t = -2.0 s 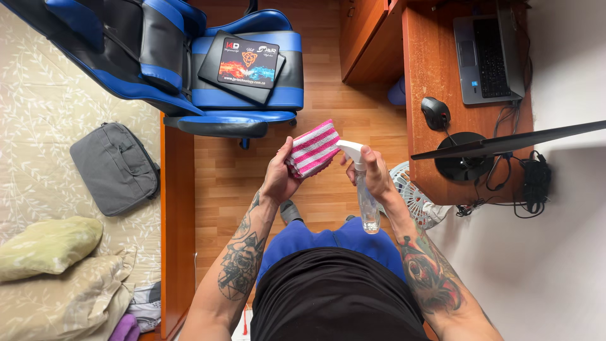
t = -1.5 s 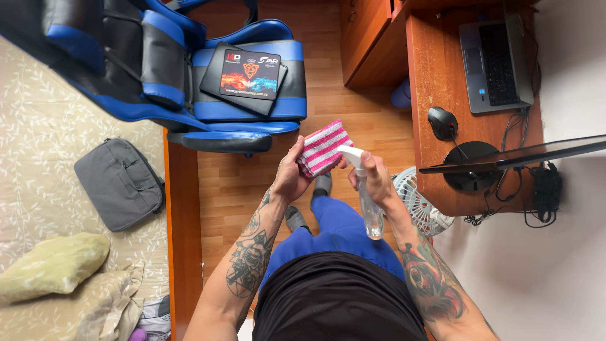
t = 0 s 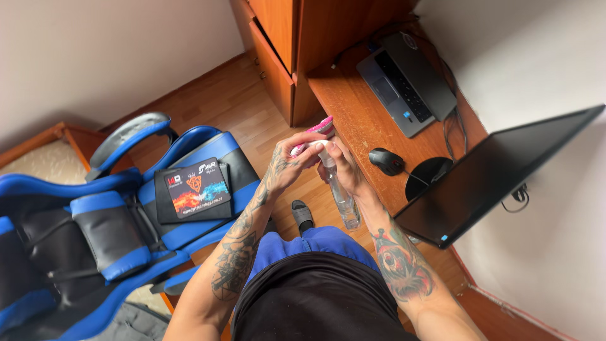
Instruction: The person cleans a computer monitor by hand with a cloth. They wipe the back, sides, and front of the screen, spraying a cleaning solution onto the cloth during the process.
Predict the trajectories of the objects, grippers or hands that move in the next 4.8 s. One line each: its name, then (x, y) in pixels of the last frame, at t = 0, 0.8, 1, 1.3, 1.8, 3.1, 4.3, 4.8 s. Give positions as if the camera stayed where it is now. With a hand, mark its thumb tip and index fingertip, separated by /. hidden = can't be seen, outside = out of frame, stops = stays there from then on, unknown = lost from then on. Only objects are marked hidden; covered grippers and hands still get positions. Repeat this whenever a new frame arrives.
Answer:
pink and white striped cloth: (314, 134) (317, 126) (303, 136) (289, 157) (277, 184) (459, 296) (428, 231) (434, 231)
clear spray bottle with white trigger: (341, 189) (340, 177) (349, 159) (368, 111) (368, 101) stops
left hand: (319, 145)/(324, 140) (311, 124)/(323, 112) (289, 134)/(290, 115) (276, 153)/(283, 144) (262, 179)/(272, 169) (430, 294)/(425, 281) (469, 255)/(486, 249) (467, 252)/(483, 248)
right hand: (335, 143)/(318, 153) (333, 140)/(330, 136) (348, 125)/(349, 122) (367, 90)/(374, 88) (353, 116)/(389, 104) (481, 313)/(475, 289) (431, 231)/(427, 226) (442, 226)/(434, 227)

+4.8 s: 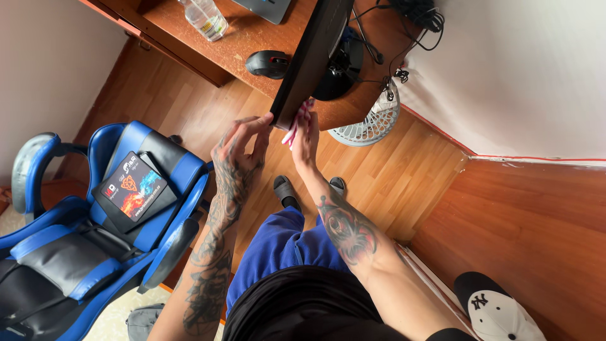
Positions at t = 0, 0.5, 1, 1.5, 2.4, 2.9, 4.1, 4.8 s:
pink and white striped cloth: (298, 123) (304, 116) (309, 92) (302, 78) (323, 70) (329, 70) (287, 118) (298, 123)
right hand: (303, 113)/(297, 119) (306, 107)/(299, 111) (303, 90)/(299, 91) (295, 94)/(297, 89) (319, 73)/(316, 63) (324, 70)/(318, 69) (280, 129)/(281, 122) (306, 115)/(300, 113)

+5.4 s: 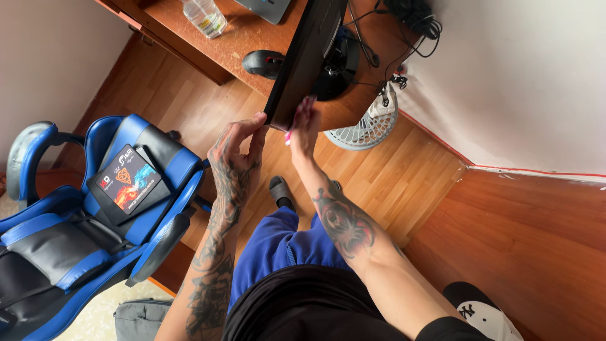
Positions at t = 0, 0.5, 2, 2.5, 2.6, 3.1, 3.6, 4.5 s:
pink and white striped cloth: (302, 115) (329, 77) (333, 23) (327, 17) (332, 27) (340, 17) outside outside
left hand: (261, 137)/(255, 129) (266, 128)/(261, 122) (294, 56)/(305, 19) outside outside outside outside outside
right hand: (304, 105)/(302, 102) (322, 80)/(329, 73) (330, 40)/(338, 26) (324, 28)/(328, 18) (326, 32)/(331, 23) (339, 17)/(341, 8) (342, 1)/outside outside

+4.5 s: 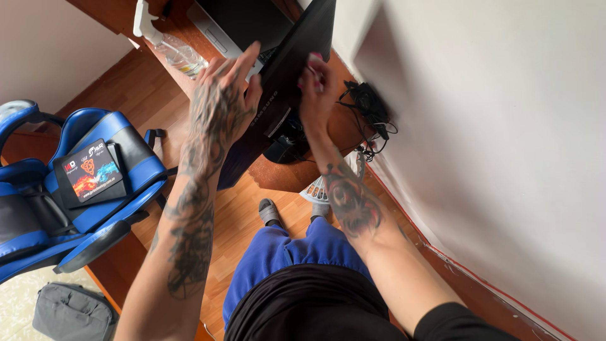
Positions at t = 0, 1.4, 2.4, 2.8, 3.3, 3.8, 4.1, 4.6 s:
pink and white striped cloth: (312, 69) (326, 52) outside (336, 19) (333, 50) outside outside (214, 116)
left hand: (252, 78)/(253, 59) (268, 68)/(275, 50) (270, 72)/(278, 54) (268, 72)/(275, 53) (265, 72)/(273, 52) (277, 77)/(268, 35) (192, 142)/(181, 123) (153, 177)/(164, 134)
right hand: (308, 69)/(313, 59) (312, 57)/(319, 46) (308, 5)/outside (336, 31)/(343, 7) (333, 54)/(322, 49) outside outside (223, 156)/(202, 141)

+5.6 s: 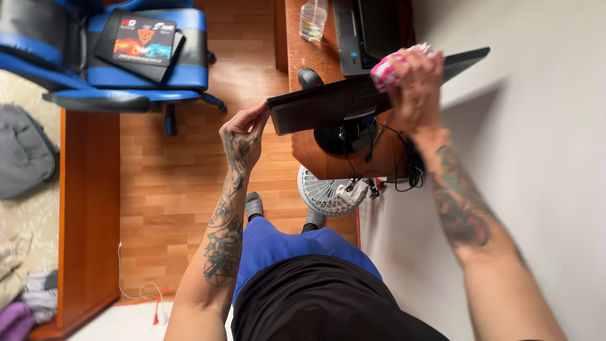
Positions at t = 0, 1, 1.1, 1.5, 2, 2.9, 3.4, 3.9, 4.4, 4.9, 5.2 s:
pink and white striped cloth: (396, 66) (256, 145) (251, 149) (271, 131) (287, 128) (313, 167) (312, 162) (313, 163) stops
thin black power cable: (348, 159) (348, 159) (348, 159) (348, 159) (348, 159) (349, 133) (354, 126) (354, 127) (353, 126) (356, 128) (348, 150)
left hand: (269, 111)/(266, 101) (256, 157)/(257, 143) (252, 156)/(256, 148) (266, 125)/(267, 120) (278, 135)/(273, 123) (307, 147)/(314, 144) (310, 143)/(317, 141) (311, 142)/(316, 142) (312, 143)/(317, 143) stops
right hand: (386, 82)/(391, 56) (258, 164)/(253, 138) (254, 170)/(256, 144) (339, 119)/(341, 104) (350, 92)/(346, 81) (350, 121)/(346, 125) (352, 120)/(352, 120) (353, 120)/(357, 129) (351, 121)/(353, 124) (358, 124)/(356, 125) (346, 156)/(352, 151)

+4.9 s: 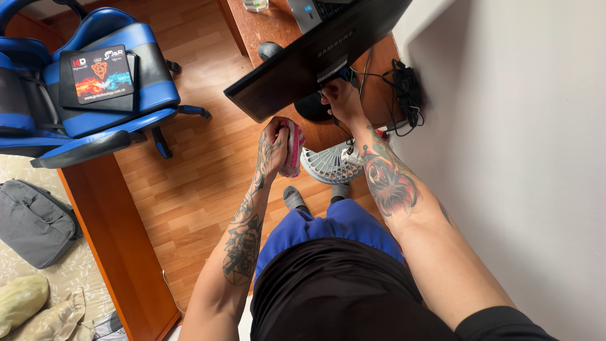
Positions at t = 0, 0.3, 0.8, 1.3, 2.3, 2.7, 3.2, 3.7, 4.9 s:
pink and white striped cloth: (292, 148) (291, 153) (285, 160) (311, 147) (287, 153) (256, 139) (253, 146) (271, 133) (296, 125)
thin black power cable: (325, 95) (327, 120) (332, 151) hidden hidden hidden hidden hidden hidden
left hand: (283, 127)/(289, 126) (283, 131)/(288, 130) (280, 139)/(286, 139) (289, 135)/(300, 119) (212, 135)/(212, 130) (214, 125)/(220, 105) (220, 127)/(226, 107) (218, 130)/(224, 112) (272, 86)/(296, 70)
right hand: (326, 90)/(325, 91) (328, 126)/(332, 119) (330, 155)/(329, 151) (314, 148)/(311, 140) (288, 150)/(294, 144) (259, 129)/(261, 130) (259, 133)/(271, 129) (269, 129)/(276, 122) (295, 119)/(310, 108)

